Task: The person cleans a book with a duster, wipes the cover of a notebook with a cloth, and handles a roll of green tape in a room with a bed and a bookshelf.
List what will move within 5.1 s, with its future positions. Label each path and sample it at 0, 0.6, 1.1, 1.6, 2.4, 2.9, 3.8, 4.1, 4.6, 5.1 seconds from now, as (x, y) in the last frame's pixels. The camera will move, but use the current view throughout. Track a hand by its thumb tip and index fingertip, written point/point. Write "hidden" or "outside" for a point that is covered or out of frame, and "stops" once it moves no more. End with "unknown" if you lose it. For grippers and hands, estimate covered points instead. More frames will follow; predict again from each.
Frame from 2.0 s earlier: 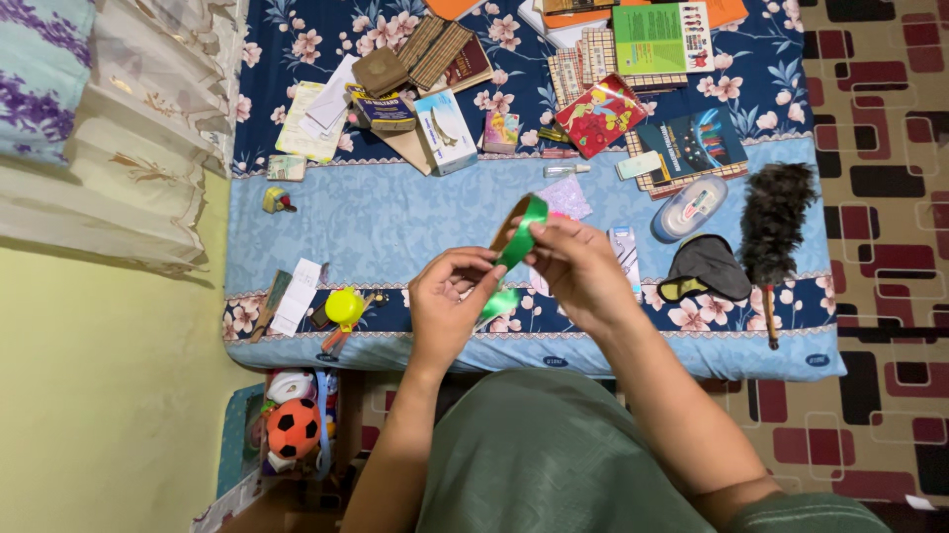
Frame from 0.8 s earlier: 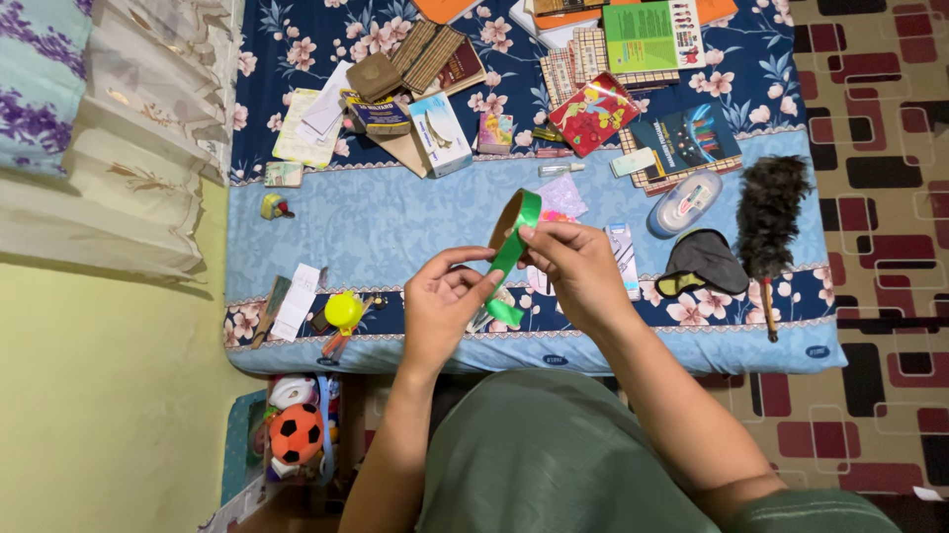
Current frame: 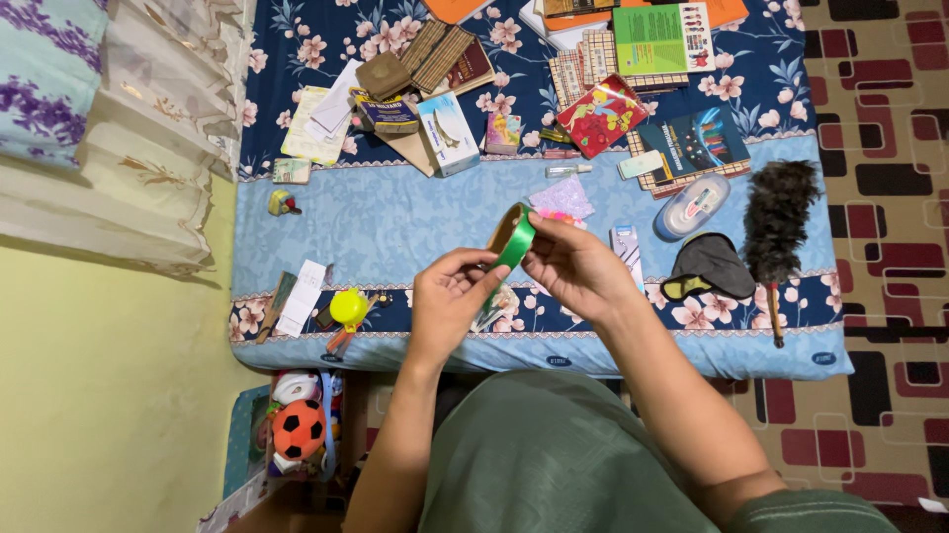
roll of green tape: (512, 237) (512, 239) (508, 245) (494, 245) (477, 257) (485, 274) (441, 313) (388, 337) (299, 502) outside
left hand: (501, 274)/(496, 256) (500, 280)/(496, 260) (502, 280)/(496, 264) (504, 276)/(494, 248) (482, 276)/(476, 252) (479, 288)/(477, 267) (426, 365)/(360, 318) (374, 397)/(289, 362) outside outside
right hand: (541, 217)/(529, 220) (534, 222)/(520, 223) (527, 212)/(520, 217) (527, 243)/(513, 246) (502, 274)/(493, 263) (504, 286)/(493, 277) (441, 354)/(426, 345) (383, 387)/(368, 392) outside outside

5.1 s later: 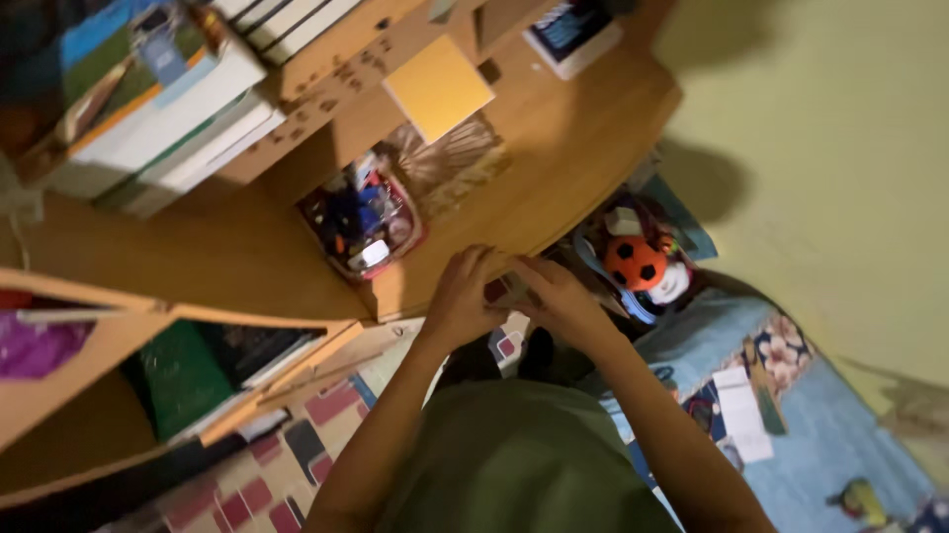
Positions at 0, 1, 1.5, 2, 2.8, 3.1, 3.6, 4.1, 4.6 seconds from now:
roll of green tape: (501, 289) (384, 228) (394, 233) (398, 241) (398, 241) (398, 241) hidden hidden hidden
left hand: (506, 310)/(498, 248) (367, 236)/(313, 199) (376, 246)/(316, 199) (379, 250)/(305, 217) (533, 348)/(534, 341) (629, 394)/(628, 389) (654, 482)/(647, 466) (657, 513)/(657, 511) outside
right hand: (512, 309)/(510, 257) (363, 225)/(356, 219) (374, 224)/(368, 217) (389, 225)/(366, 201) (639, 349)/(654, 320) (691, 419)/(708, 403) outside outside outside

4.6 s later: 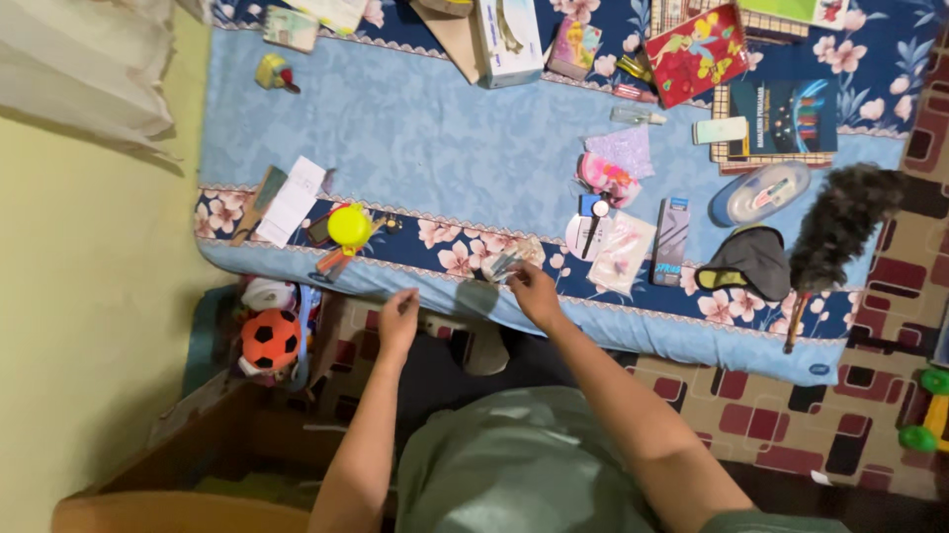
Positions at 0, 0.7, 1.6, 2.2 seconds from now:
small yellow toy pot: (348, 227) (386, 184) (455, 163) (460, 143)
left hand: (419, 293)/(418, 287) (405, 202)/(373, 180) (437, 174)/(430, 154) (434, 148)/(432, 144)
right hand: (510, 275)/(509, 267) (423, 206)/(426, 197) (453, 186)/(465, 147) (468, 168)/(482, 141)

